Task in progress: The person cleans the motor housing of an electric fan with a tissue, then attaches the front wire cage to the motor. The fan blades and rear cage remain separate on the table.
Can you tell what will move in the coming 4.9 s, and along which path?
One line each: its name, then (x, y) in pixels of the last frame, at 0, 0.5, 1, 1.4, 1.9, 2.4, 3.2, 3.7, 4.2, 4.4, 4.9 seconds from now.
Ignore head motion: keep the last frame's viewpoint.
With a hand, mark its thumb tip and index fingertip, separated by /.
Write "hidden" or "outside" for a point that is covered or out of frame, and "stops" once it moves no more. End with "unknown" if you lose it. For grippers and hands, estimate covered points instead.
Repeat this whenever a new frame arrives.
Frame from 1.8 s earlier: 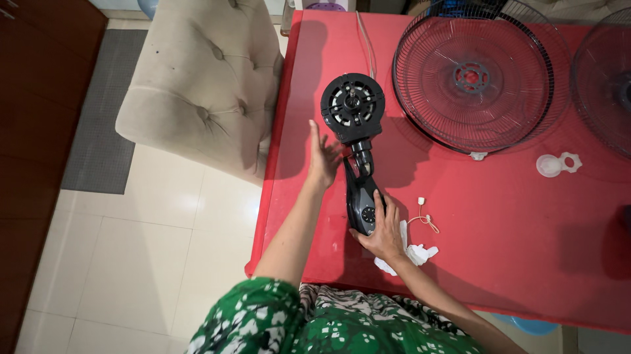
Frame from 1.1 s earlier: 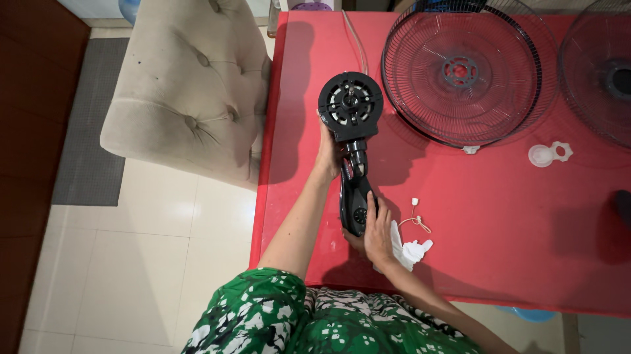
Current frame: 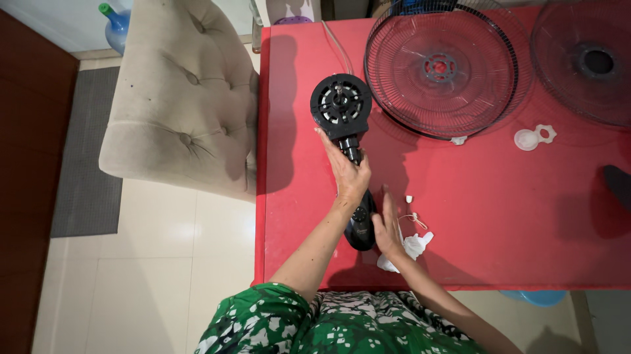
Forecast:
wire fan cage with perforated hub: (440, 68) (440, 68) (440, 68) (440, 68) (442, 63) (443, 63) (448, 3) (352, 79) (337, 95) (342, 98) (340, 101)
left hand: (362, 151)/(318, 130) (365, 155)/(323, 129) (368, 152)/(326, 127) (368, 150)/(325, 130) (367, 148)/(326, 126) (367, 148)/(324, 123) (361, 150)/(319, 128) (360, 156)/(347, 137) (359, 150)/(327, 128) stops
right hand: (374, 215)/(386, 188) (403, 177)/(415, 164) (475, 134)/(492, 123) (511, 109)/(531, 112) (488, 115)/(483, 115) (487, 117)/(485, 111) (549, 93)/(542, 86) (487, 115)/(477, 102) (468, 123)/(456, 110) (467, 123)/(456, 111) (458, 127)/(508, 65)

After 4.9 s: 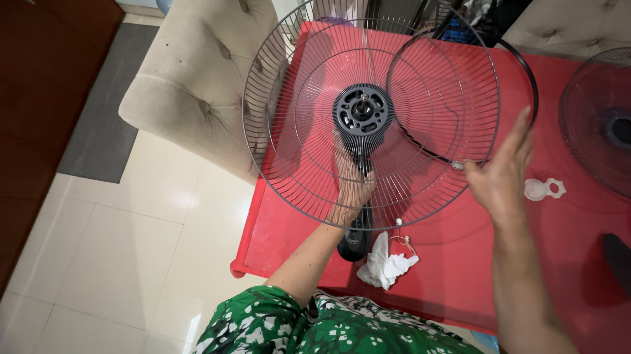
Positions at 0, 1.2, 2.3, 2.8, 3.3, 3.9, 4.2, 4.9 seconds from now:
black fan motor body: (361, 165) (358, 161) (362, 160) (362, 159) (366, 177) (367, 187) (357, 185) (356, 183)
wire fan cage with perforated hub: (362, 109) (359, 108) (365, 107) (368, 103) (380, 99) (377, 118) (354, 124) (354, 125)
left hand: (366, 160)/(338, 132) (366, 159)/(343, 128) (367, 159)/(346, 129) (385, 162)/(344, 125) (377, 172)/(360, 147) (377, 195)/(350, 167) (379, 209)/(338, 166) (364, 184)/(341, 162)
right hand: (469, 160)/(530, 112) (342, 136)/(368, 85) (374, 135)/(384, 74) (375, 143)/(387, 83) (361, 149)/(356, 123) (365, 201)/(355, 166) (359, 221)/(351, 167) (420, 114)/(478, 70)

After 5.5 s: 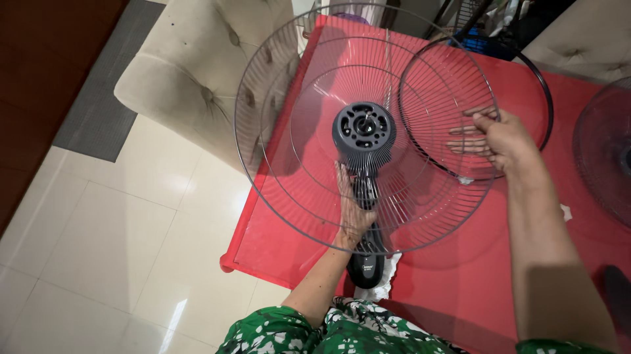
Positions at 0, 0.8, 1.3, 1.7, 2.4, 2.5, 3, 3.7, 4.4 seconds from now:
wire fan cage with perforated hub: (364, 126) (366, 125) (369, 130) (369, 129) (374, 133) (374, 131) (381, 132) stops
right hand: (478, 114)/(468, 114) (477, 125)/(480, 114) (483, 127)/(490, 111) (481, 131)/(492, 112) (483, 124)/(485, 110) (487, 133)/(490, 120) (502, 158)/(506, 151) (509, 149)/(493, 144) (507, 152)/(493, 146)

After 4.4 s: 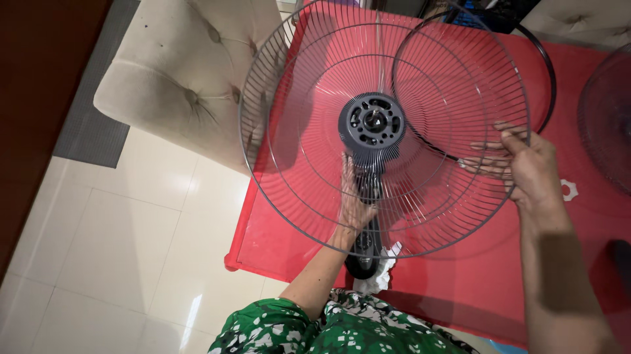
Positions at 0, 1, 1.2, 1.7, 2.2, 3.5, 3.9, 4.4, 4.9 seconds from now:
left hand: (376, 188)/(352, 160) (384, 194)/(352, 160) (382, 199)/(352, 161) (377, 197)/(354, 161) (381, 192)/(352, 158) (386, 184)/(381, 162) (353, 158)/(371, 155) (390, 185)/(362, 162) (379, 188)/(360, 166)
right hand: (508, 132)/(493, 126) (482, 187)/(484, 172) (484, 186)/(486, 173) (487, 183)/(491, 174) (452, 191)/(470, 142) (364, 154)/(387, 114) (364, 160)/(382, 116) (364, 153)/(389, 115) (350, 154)/(376, 116)

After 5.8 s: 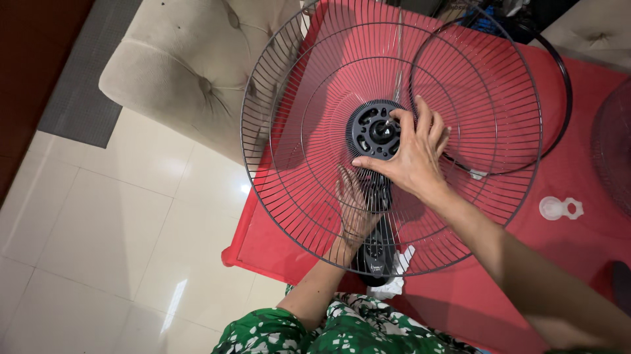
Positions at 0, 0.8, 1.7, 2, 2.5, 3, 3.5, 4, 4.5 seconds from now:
black fan motor body: (377, 191) (364, 180) stops
wire fan cage with perforated hub: (382, 132) (349, 114) (331, 122) (331, 122) (338, 119) (343, 125) stops
left hand: (391, 201)/(357, 170) (371, 182)/(346, 162) (380, 177)/(338, 164) (380, 179)/(339, 165) (322, 203)/(312, 185) (320, 158)/(305, 86) (341, 165)/(333, 100) (337, 165)/(340, 115) (339, 163)/(341, 118)
right hand: (356, 166)/(397, 115) (334, 156)/(358, 96) (330, 166)/(332, 103) (331, 165)/(333, 102) (336, 166)/(338, 103) (342, 168)/(352, 98) (355, 166)/(358, 94) (364, 146)/(354, 118) (451, 84)/(500, 45)

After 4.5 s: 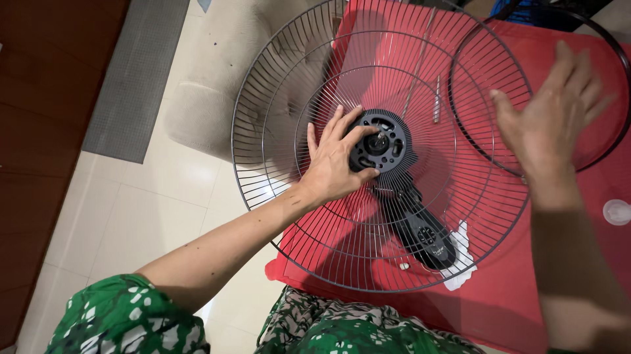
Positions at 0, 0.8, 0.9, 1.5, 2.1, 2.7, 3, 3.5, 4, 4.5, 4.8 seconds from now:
wire fan cage with perforated hub: (377, 142) (380, 143) (381, 143) (379, 146) (374, 146) (375, 144) (377, 144) (388, 152) (383, 149) stops
left hand: (375, 180)/(376, 135) (383, 159)/(378, 136) (383, 159)/(378, 135) (381, 161)/(375, 134) (386, 168)/(374, 129) (383, 180)/(366, 114) (387, 180)/(356, 98) (351, 99)/(345, 16) (364, 188)/(403, 108) (363, 194)/(398, 112) (364, 194)/(397, 113)
right hand: (493, 95)/(548, 53) (524, 83)/(525, 87) (521, 79)/(523, 83) (511, 76)/(516, 83) (494, 85)/(513, 70) (380, 164)/(379, 136) (386, 165)/(385, 132) (392, 183)/(407, 129) (387, 179)/(407, 132) (385, 180)/(405, 124) (389, 191)/(402, 124)

